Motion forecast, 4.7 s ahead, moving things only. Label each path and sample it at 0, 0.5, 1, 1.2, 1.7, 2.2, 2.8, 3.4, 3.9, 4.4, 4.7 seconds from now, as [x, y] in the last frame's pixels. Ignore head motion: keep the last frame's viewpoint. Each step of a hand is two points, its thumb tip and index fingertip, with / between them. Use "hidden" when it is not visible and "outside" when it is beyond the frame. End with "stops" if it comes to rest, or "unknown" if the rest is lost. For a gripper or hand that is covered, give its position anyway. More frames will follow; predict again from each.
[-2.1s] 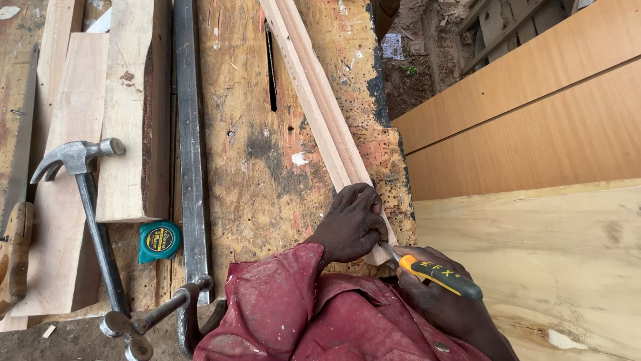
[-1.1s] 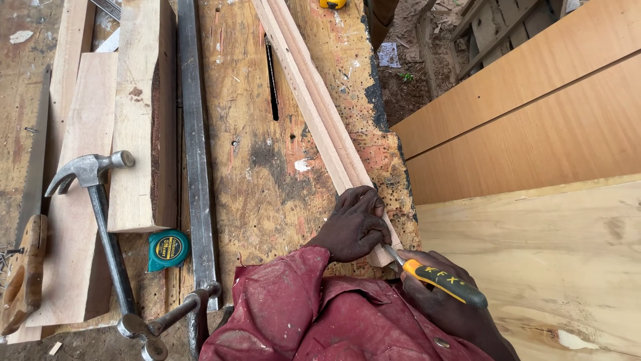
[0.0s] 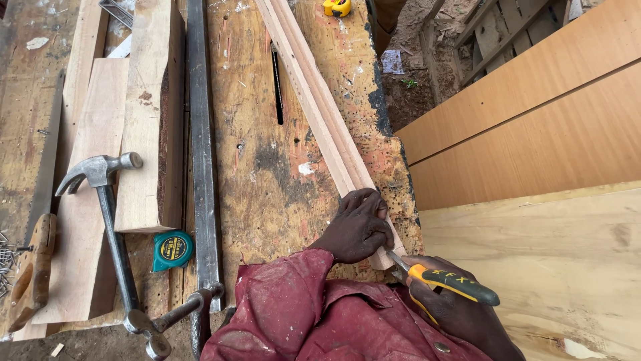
yellow and black pliers: [435, 278] [430, 277] [432, 282] [428, 277] [431, 275] [422, 268] [417, 261] [420, 266] [419, 269] [426, 269] [429, 274]
right hand: [411, 279]/[401, 265] [407, 278]/[396, 261] [406, 281]/[397, 264] [405, 275]/[396, 261] [406, 274]/[397, 260] [401, 268]/[401, 273] [400, 266]/[394, 264] [400, 270]/[397, 268] [401, 279]/[402, 270] [405, 267]/[398, 259] [404, 273]/[396, 264]

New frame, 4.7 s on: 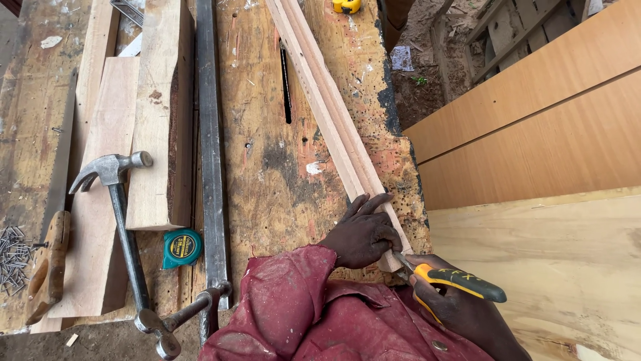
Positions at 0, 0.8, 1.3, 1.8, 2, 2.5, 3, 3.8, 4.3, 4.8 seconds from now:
yellow and black pliers: [440, 278] [439, 290] [437, 285] [435, 278] [426, 266] [435, 265] [432, 271] [439, 281] stops
right hand: [414, 276]/[406, 266] [416, 288]/[405, 265] [415, 285]/[406, 263] [414, 278]/[404, 266] [408, 267]/[425, 278] [413, 260]/[427, 278] [412, 270]/[421, 291] [417, 285]/[407, 263] stops

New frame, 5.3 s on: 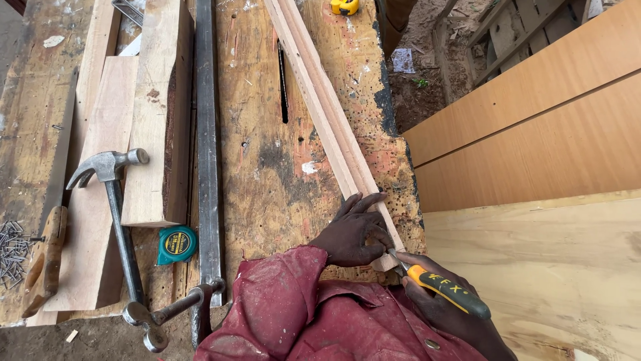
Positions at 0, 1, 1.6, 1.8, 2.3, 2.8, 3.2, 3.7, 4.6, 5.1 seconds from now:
yellow and black pliers: [432, 282] [432, 285] [432, 285] [435, 277] [428, 272] [422, 266] [422, 266] [426, 267] [432, 269] [440, 276]
right hand: [408, 279]/[398, 256] [409, 285]/[398, 257] [403, 283]/[392, 260] [404, 273]/[394, 275] [406, 270]/[391, 265] [400, 268]/[394, 255] [398, 267]/[389, 258] [391, 265]/[386, 250] [394, 266]/[403, 253] [395, 271]/[407, 265]

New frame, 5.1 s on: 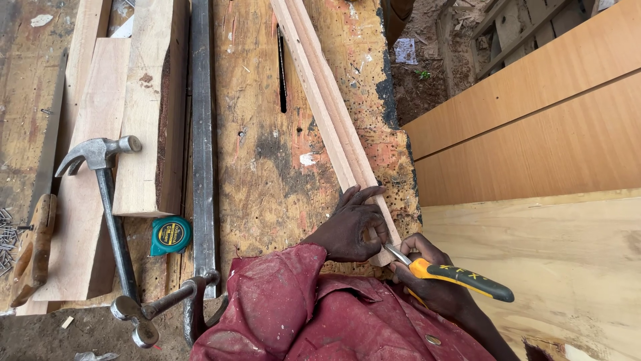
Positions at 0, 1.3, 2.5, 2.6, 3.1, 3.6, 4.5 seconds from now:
yellow and black pliers: [439, 273] [433, 273] [420, 269] stops
right hand: [393, 266]/[405, 261] [392, 266]/[400, 264] [387, 265]/[396, 271] [386, 267]/[399, 274] [386, 268]/[392, 272] [385, 265]/[390, 267] [385, 266]/[393, 271]

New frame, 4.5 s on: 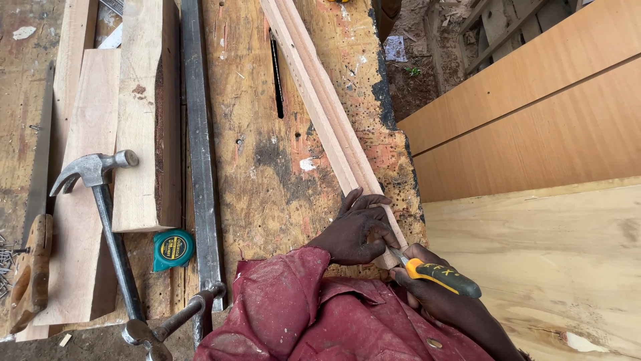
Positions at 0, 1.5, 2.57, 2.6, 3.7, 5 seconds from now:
left hand: [379, 243]/[395, 247] [390, 276]/[391, 245] [396, 279]/[391, 247] stops
right hand: [392, 270]/[401, 274] [403, 275]/[403, 264] [396, 273]/[399, 277] [400, 276]/[402, 280] [407, 266]/[404, 257] [408, 274]/[404, 264]

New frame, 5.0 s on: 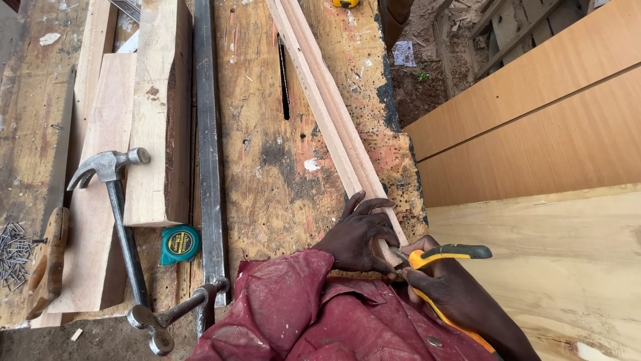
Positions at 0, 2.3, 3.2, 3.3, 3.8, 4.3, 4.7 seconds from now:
yellow and black pliers: [429, 265] [431, 279] [425, 267] [419, 262] [419, 260] [414, 260] [408, 265]
left hand: [393, 277]/[395, 247] [379, 258]/[399, 260] [371, 241]/[393, 248] [374, 241]/[392, 245] stops
right hand: [405, 273]/[402, 264] [415, 289]/[406, 266] [400, 274]/[393, 262] [390, 264]/[391, 262] [392, 270]/[410, 300] [394, 274]/[389, 258] [396, 277]/[395, 265]

